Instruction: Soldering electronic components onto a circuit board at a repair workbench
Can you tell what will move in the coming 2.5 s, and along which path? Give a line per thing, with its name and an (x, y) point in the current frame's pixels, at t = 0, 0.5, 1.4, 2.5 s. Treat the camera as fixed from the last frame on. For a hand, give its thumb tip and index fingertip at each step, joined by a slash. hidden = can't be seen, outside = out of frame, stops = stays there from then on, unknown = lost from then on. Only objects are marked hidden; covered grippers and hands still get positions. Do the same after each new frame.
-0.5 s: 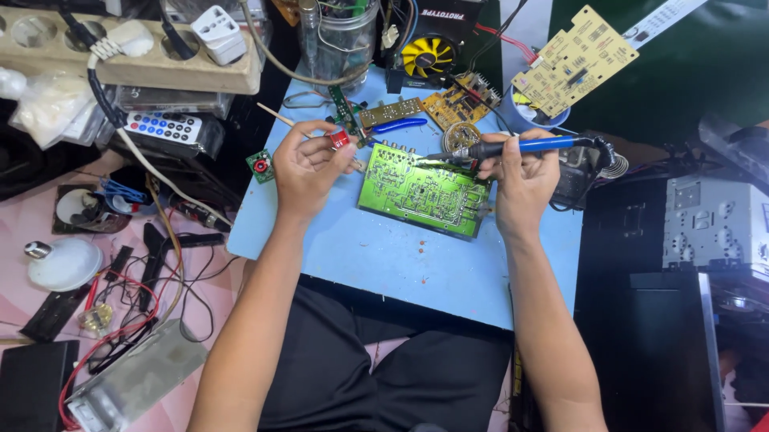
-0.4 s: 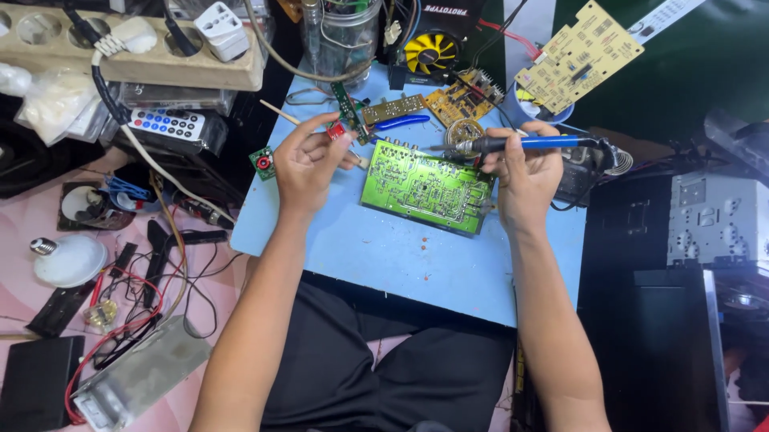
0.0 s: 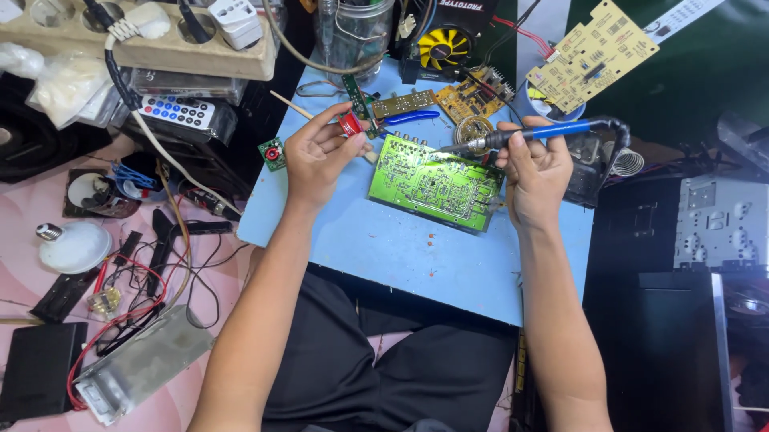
blue-handled soldering iron: (519, 136) (499, 146) (484, 151) (484, 151)
red solder wire spool: (350, 125) (382, 152) stops
left hand: (365, 136)/(352, 105) (396, 166)/(383, 136) stops
right hand: (517, 133)/(528, 120) (488, 142)/(499, 135) (479, 146)/(501, 136) (479, 146)/(502, 137)

